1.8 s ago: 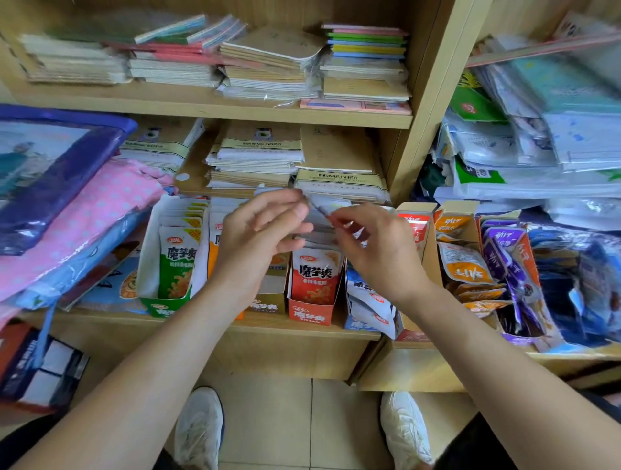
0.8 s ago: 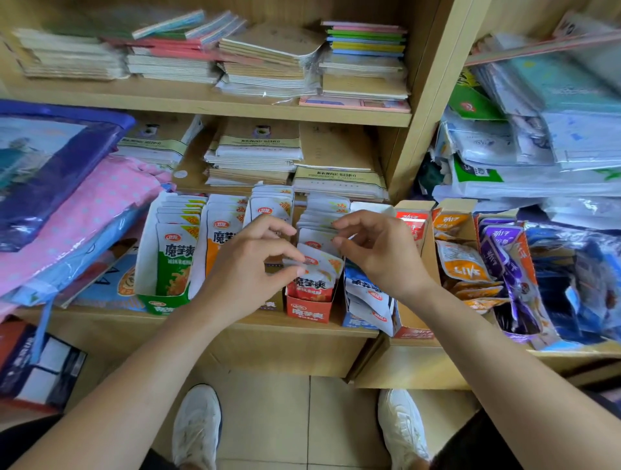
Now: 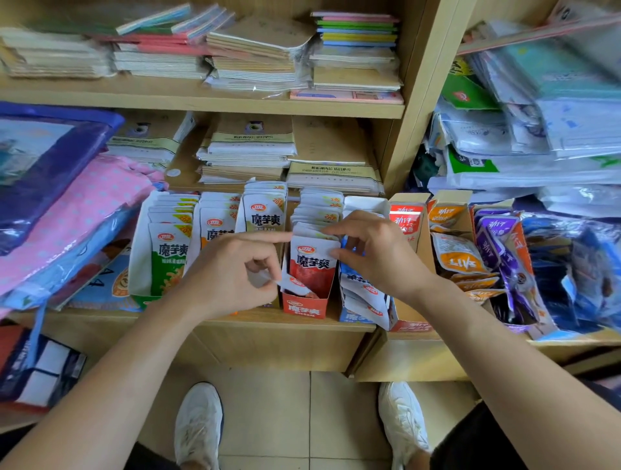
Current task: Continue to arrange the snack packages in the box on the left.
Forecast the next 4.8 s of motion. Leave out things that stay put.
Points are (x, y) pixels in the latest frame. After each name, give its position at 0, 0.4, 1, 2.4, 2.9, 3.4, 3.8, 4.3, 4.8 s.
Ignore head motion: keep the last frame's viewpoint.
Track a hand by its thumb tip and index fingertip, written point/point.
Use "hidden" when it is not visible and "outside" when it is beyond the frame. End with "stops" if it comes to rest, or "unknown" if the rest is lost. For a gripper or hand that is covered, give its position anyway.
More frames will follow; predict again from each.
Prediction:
red konjac snack packet: hidden hidden hidden (368, 161) (301, 228) (293, 234) (284, 238) (281, 239) (284, 216)
left hand: (271, 284)/(273, 285) (291, 276)/(286, 276) (307, 257)/(308, 244) (314, 275)/(315, 236) (303, 278)/(304, 250) (301, 281)/(302, 254) (297, 284)/(301, 258) (262, 232)/(256, 200) (262, 202)/(261, 192)
right hand: (332, 253)/(325, 230) (328, 249)/(325, 229) (334, 237)/(333, 232) (391, 178)/(387, 177) (342, 239)/(339, 242) (314, 235)/(310, 200) (306, 241)/(294, 214) (308, 218)/(306, 218) (327, 218)/(321, 211)

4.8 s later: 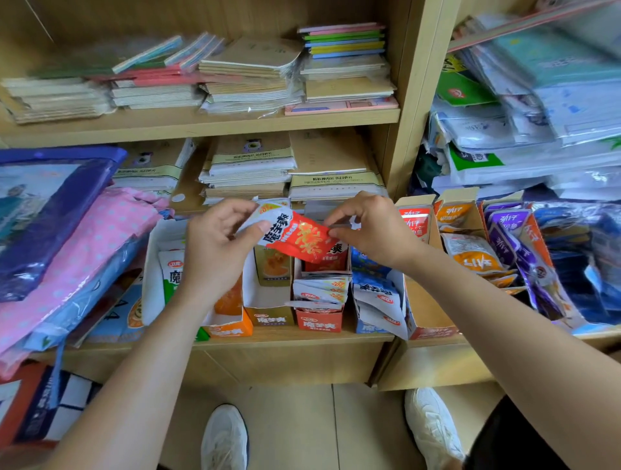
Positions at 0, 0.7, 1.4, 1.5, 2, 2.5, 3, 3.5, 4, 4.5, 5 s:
red konjac snack packet: (289, 233) (321, 259) hidden hidden hidden hidden hidden hidden hidden hidden hidden
blue konjac snack packet: hidden hidden hidden hidden hidden hidden (382, 313) (382, 325) (369, 301) (357, 280) (382, 245)
bunch of blue konjac packets: (377, 294) (377, 294) (377, 294) (377, 294) (377, 294) (377, 294) (377, 294) (391, 304) (388, 274) (385, 263) (396, 272)
left hand: (266, 222)/(264, 212) (306, 241)/(312, 233) (316, 248)/(304, 211) (316, 253)/(291, 209) (309, 270)/(292, 231) (318, 251)/(305, 212) (327, 255)/(324, 218) (372, 320)/(372, 298) (362, 276)/(359, 260) (346, 289)/(347, 284) (336, 247)/(334, 242)
right hand: (332, 230)/(326, 224) (341, 257)/(338, 241) (334, 253)/(339, 217) (337, 256)/(349, 209) (321, 288)/(339, 227) (325, 265)/(333, 218) (355, 253)/(347, 215) (398, 322)/(392, 292) (405, 263)/(401, 268) (399, 240)/(397, 220) (437, 226)/(418, 221)

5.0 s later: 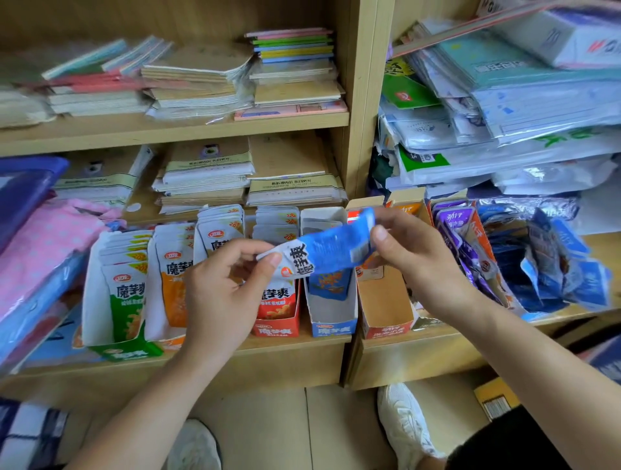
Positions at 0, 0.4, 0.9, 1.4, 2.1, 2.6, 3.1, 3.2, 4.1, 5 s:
blue konjac snack packet: (320, 250) (334, 245) (327, 254) (381, 181) (343, 192) (350, 186) (334, 226) (336, 211) (349, 232) (326, 240)
left hand: (276, 254)/(273, 249) (275, 261)/(276, 259) (294, 239)/(290, 233) (332, 244)/(321, 190) (329, 286)/(323, 275) (330, 295)/(328, 275) (322, 272)/(316, 255) (322, 277)/(318, 265) (323, 282)/(315, 256) (319, 267)/(319, 258)
right hand: (371, 229)/(359, 224) (371, 240)/(370, 236) (367, 270)/(361, 260) (395, 180)/(405, 183) (358, 195)/(363, 204) (369, 192)/(367, 195) (350, 227)/(346, 229) (356, 211)/(347, 211) (373, 239)/(389, 263) (348, 220)/(343, 209)

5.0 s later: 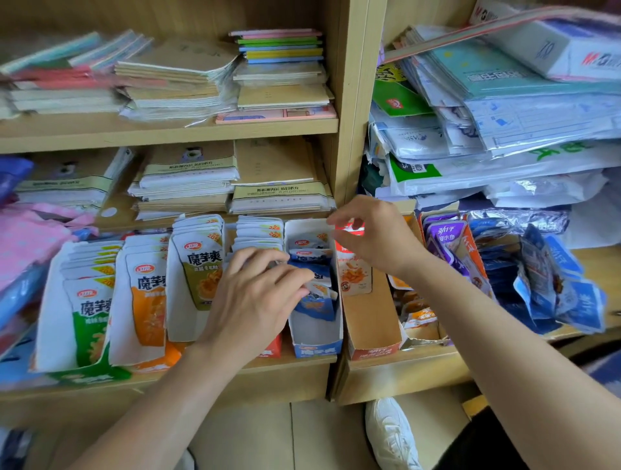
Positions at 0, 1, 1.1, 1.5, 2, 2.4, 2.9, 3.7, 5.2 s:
blue konjac snack packet: (310, 239) (308, 226) (308, 220) (323, 192) (319, 246) (311, 239) hidden hidden hidden
bunch of blue konjac packets: (317, 298) (312, 297) (312, 298) (313, 298) (314, 300) (316, 290) (314, 280) (313, 296) (314, 293)
left hand: (302, 285)/(303, 275) (304, 284)/(304, 280) (304, 278)/(301, 276) (305, 275)/(300, 274) (304, 273)/(297, 276) (305, 265)/(288, 253) (308, 247)/(289, 232) (297, 250)/(297, 225) (291, 235)/(291, 236)
right hand: (336, 233)/(330, 222) (317, 209)/(316, 214) (323, 197)/(319, 204) (372, 163)/(364, 165) (350, 216)/(343, 220) (328, 223)/(326, 217) (330, 245)/(325, 227) (328, 261)/(320, 222) (336, 271)/(332, 270)

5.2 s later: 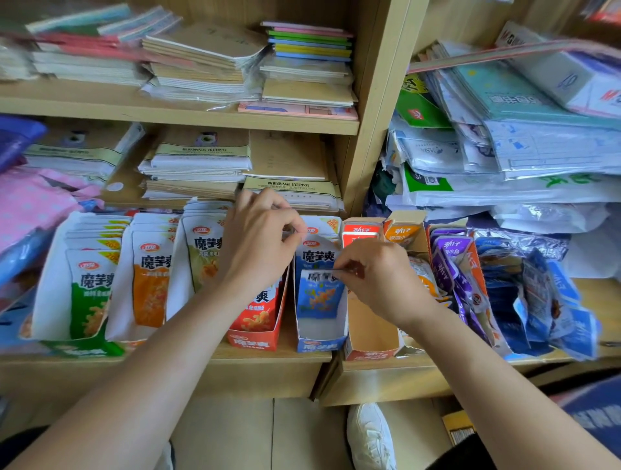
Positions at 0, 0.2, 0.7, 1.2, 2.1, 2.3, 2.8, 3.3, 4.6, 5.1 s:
bunch of blue konjac packets: (319, 291) (318, 282) (319, 292) (320, 295) (317, 286) (306, 291) stops
left hand: (302, 231)/(301, 232) (296, 222)/(306, 223) (306, 226)/(300, 236) (307, 233)/(302, 234) (301, 223)/(301, 228) (301, 223)/(302, 230) (313, 265)/(310, 235) (304, 269)/(302, 235) (245, 333)/(228, 338) (246, 349)/(233, 338)
right hand: (342, 271)/(339, 270) (341, 257)/(337, 256) (339, 259)/(334, 251) (338, 268)/(336, 264) (334, 253)/(336, 238) (335, 253)/(338, 225) (331, 272)/(333, 226) (319, 277)/(327, 222) (321, 342)/(298, 350) (299, 355)/(285, 340)

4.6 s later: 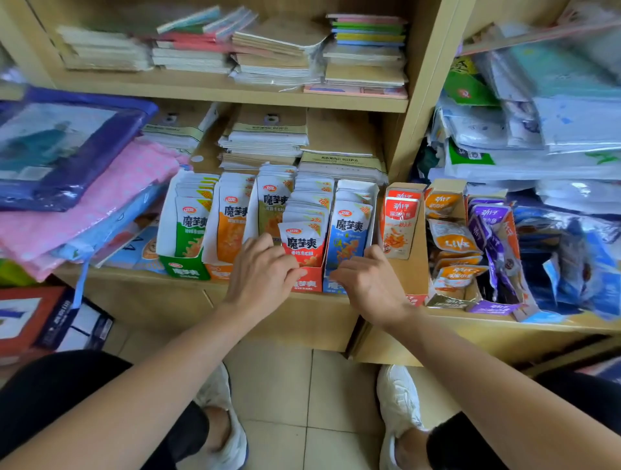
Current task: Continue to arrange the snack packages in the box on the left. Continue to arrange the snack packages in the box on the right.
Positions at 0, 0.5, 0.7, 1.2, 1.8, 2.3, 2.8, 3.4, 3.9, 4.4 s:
red fish snack packet: (398, 225) (398, 225) (398, 225) (398, 225) (398, 225) (398, 225) (381, 275) (385, 233) (374, 215) (377, 221)
red fish snack packet: hidden hidden hidden hidden (396, 196) (396, 196) hidden hidden (411, 183) (404, 185)
red cardboard fish snack box: (408, 264) (408, 264) (408, 264) (406, 259) (396, 250) (408, 241) (399, 249) (398, 260) (398, 255) (401, 260)
left hand: (304, 267)/(290, 270) (304, 278)/(294, 270) (323, 278)/(315, 268) (405, 309)/(403, 286) (402, 303)/(411, 286) (415, 291)/(419, 284) (404, 286)/(393, 261) (411, 226)/(402, 228) (407, 189)/(404, 182) (396, 195)/(394, 194)
right hand: (363, 285)/(344, 286) (345, 290)/(334, 276) (376, 301)/(370, 286) (466, 311)/(467, 283) (462, 279)/(467, 256) (450, 267)/(454, 228) (449, 277)/(453, 237) (425, 327)/(416, 297) (422, 300)/(422, 297) (411, 216)/(418, 197)

